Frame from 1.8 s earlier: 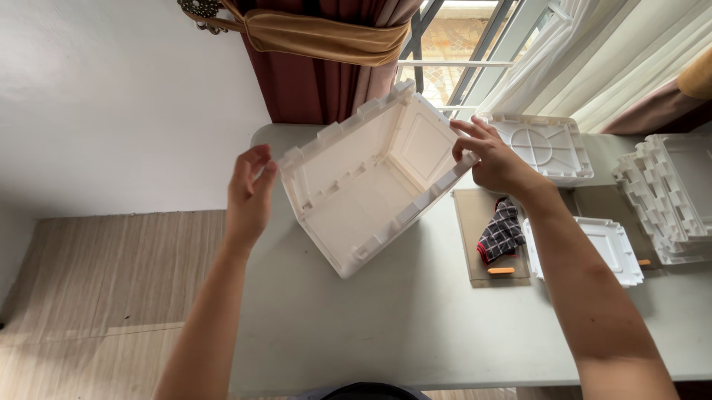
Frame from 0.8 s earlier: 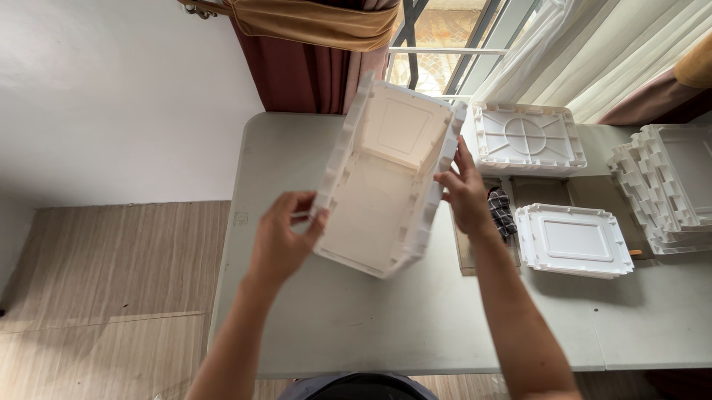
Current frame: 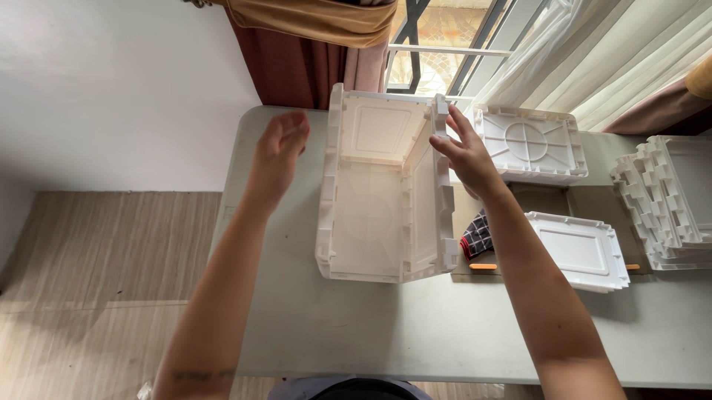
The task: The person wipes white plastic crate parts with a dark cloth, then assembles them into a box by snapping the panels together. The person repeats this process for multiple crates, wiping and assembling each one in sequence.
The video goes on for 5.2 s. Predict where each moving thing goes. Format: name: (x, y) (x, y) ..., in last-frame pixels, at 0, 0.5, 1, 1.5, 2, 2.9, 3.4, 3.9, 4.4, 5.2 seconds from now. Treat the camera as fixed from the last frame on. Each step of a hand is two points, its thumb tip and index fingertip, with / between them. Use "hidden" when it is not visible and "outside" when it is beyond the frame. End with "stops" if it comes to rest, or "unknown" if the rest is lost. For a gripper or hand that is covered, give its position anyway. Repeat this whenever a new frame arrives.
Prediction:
partly assembled white plastic crate: (385, 186) (377, 187) (380, 190) (385, 191) (387, 195) (370, 195) stops
left hand: (304, 126)/(304, 117) (328, 91)/(336, 86) (325, 103)/(331, 98) (315, 121)/(321, 116) (278, 202)/(297, 192) (415, 217)/(427, 203) (566, 235)/(573, 223) (550, 210)/(555, 207) (507, 179)/(507, 177) (461, 158)/(454, 148)
right hand: (434, 139)/(452, 108) (431, 125)/(438, 100) (427, 128)/(431, 101) (450, 130)/(433, 124) (466, 217)/(451, 207) (521, 278)/(510, 267) (587, 281)/(573, 272) (584, 278)/(573, 272) (573, 258)/(561, 254) (593, 249)/(580, 244)

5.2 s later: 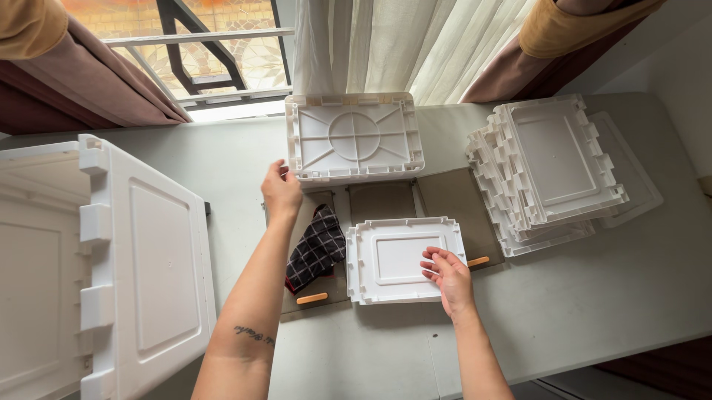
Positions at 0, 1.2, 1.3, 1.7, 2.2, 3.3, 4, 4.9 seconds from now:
white ribbed crate panel with circle pattern: (354, 136) (338, 173) (337, 179) (311, 193) (251, 277) (287, 254) (307, 242) (304, 253)
dark checkered cloth with red trim: (317, 249) (317, 249) (317, 249) (321, 262) (336, 247) (289, 304) (296, 159) (293, 263)
left hand: (289, 171)/(282, 159) (289, 184)/(297, 187) (297, 195)/(302, 193) (273, 237)/(270, 221) (260, 306)/(245, 295) (223, 286)/(302, 268) (262, 249)/(308, 262) (267, 269)/(295, 267)
right hand: (436, 255)/(427, 250) (348, 267)/(344, 260) (332, 273)/(329, 264) (308, 296)/(307, 264) (324, 273)/(331, 257) (304, 347)/(282, 330) (307, 190)/(309, 143) (300, 298)/(293, 243)

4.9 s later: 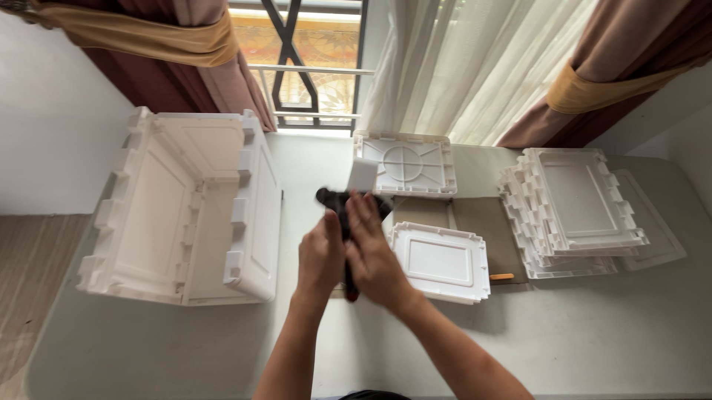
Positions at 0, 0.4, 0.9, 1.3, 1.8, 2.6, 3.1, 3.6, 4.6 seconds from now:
white ribbed crate panel with circle pattern: (356, 211) (339, 240) (338, 246) (352, 250) (369, 244) (369, 230) (366, 235) (374, 235) (398, 232)
dark checkered cloth with red trim: (347, 217) (361, 204) (365, 217) (351, 224) (373, 250) (338, 235) (402, 215) (440, 198) (435, 247)
left hand: (331, 210)/(345, 227) (343, 242)/(334, 254) (351, 268)/(332, 259) (357, 257)/(337, 230) (358, 279)/(345, 249) (353, 263)/(339, 239) (347, 267)/(332, 259) (345, 270)/(328, 262) (370, 256)/(323, 199)
right hand: (349, 244)/(350, 199) (354, 189)/(352, 178) (371, 197)/(351, 191) (354, 208)/(344, 198) (383, 235)/(365, 226) (355, 271)/(331, 240) (406, 196)/(390, 186) (460, 171)/(440, 162) (418, 215)/(416, 202)

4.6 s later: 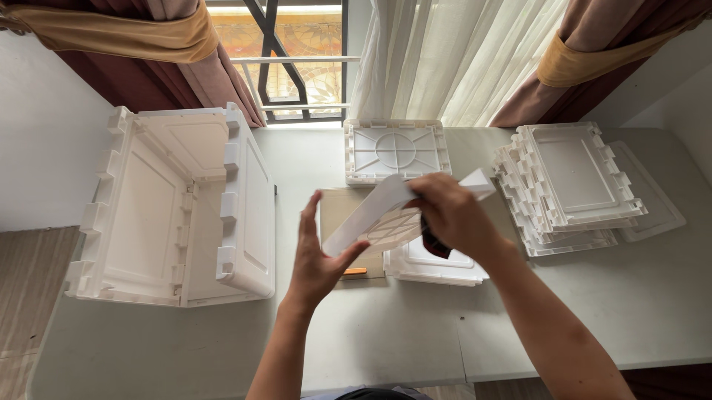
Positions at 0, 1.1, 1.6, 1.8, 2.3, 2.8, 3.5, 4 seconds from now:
white ribbed crate panel with circle pattern: (395, 220) (375, 231) (372, 229) (372, 226) (378, 225) (371, 227) (351, 212) (396, 213)
dark checkered cloth with red trim: (434, 233) (413, 185) (416, 187) (449, 204) (440, 239) (423, 208) (428, 240) (447, 180)
left hand: (368, 247)/(318, 192) (360, 230)/(332, 228) (358, 231)/(326, 224) (353, 229)/(321, 220) (344, 223)/(318, 213) (344, 214)/(319, 211) (284, 198)/(266, 192) (349, 224)/(292, 176)
right hand: (414, 202)/(412, 189) (432, 222)/(411, 183) (427, 221)/(413, 186) (457, 205)/(468, 163) (451, 192)/(446, 166) (440, 175)/(434, 146) (426, 209)/(418, 183) (458, 205)/(438, 177)

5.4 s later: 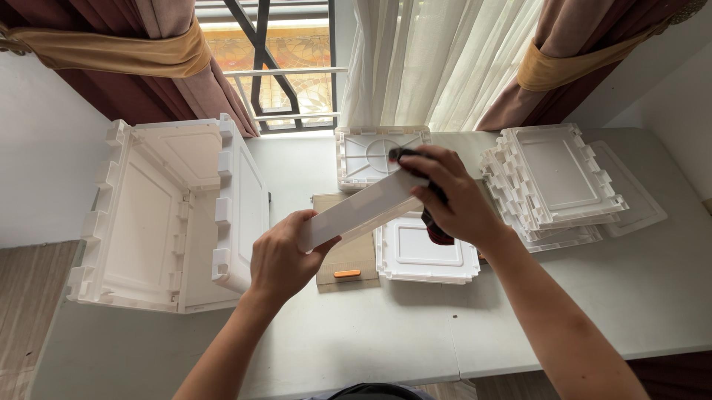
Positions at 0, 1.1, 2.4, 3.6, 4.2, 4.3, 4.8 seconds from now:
white ribbed crate panel with circle pattern: (367, 212) (379, 217) (417, 211) (373, 205) (373, 203) (379, 205) (384, 204)
dark checkered cloth with red trim: (428, 198) (433, 208) (469, 157) (388, 172) (368, 201) (372, 191) (375, 189)
left hand: (339, 241)/(314, 220) (330, 220)/(332, 240) (376, 239)/(385, 253) (335, 231)/(345, 240) (316, 222)/(346, 227) (319, 218)/(349, 235) (329, 215)/(352, 232)
right hand: (411, 189)/(406, 159) (453, 166)/(454, 155) (432, 170)/(448, 130) (353, 195)/(370, 156) (335, 241)/(337, 203) (336, 228)/(341, 187) (344, 223)/(347, 186)

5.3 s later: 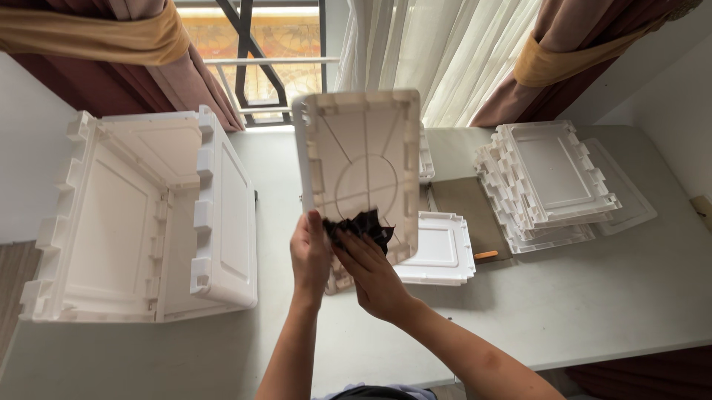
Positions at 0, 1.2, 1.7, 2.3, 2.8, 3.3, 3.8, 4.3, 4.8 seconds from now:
white ribbed crate panel with circle pattern: (365, 187) (346, 189) (348, 194) (350, 186) (355, 182) (331, 157) (337, 168) (321, 168) (333, 171)
dark checkered cloth with red trim: (360, 230) (389, 203) (387, 175) (397, 158) (400, 190) (391, 210) (384, 223) (360, 240) (362, 255)
left hand: (312, 213)/(325, 233) (295, 224)/(320, 243) (298, 222)/(326, 231) (306, 213)/(316, 236) (312, 208)/(322, 230) (285, 201)/(304, 223) (295, 214)/(319, 233) (276, 225)/(305, 225) (301, 224)/(315, 243)
right hand: (356, 268)/(334, 243) (362, 231)/(371, 195) (374, 190)/(391, 151) (386, 193)/(378, 156) (403, 227)/(390, 188) (392, 257)/(372, 215) (354, 257)/(359, 216) (353, 282)/(337, 260) (358, 259)/(345, 234)

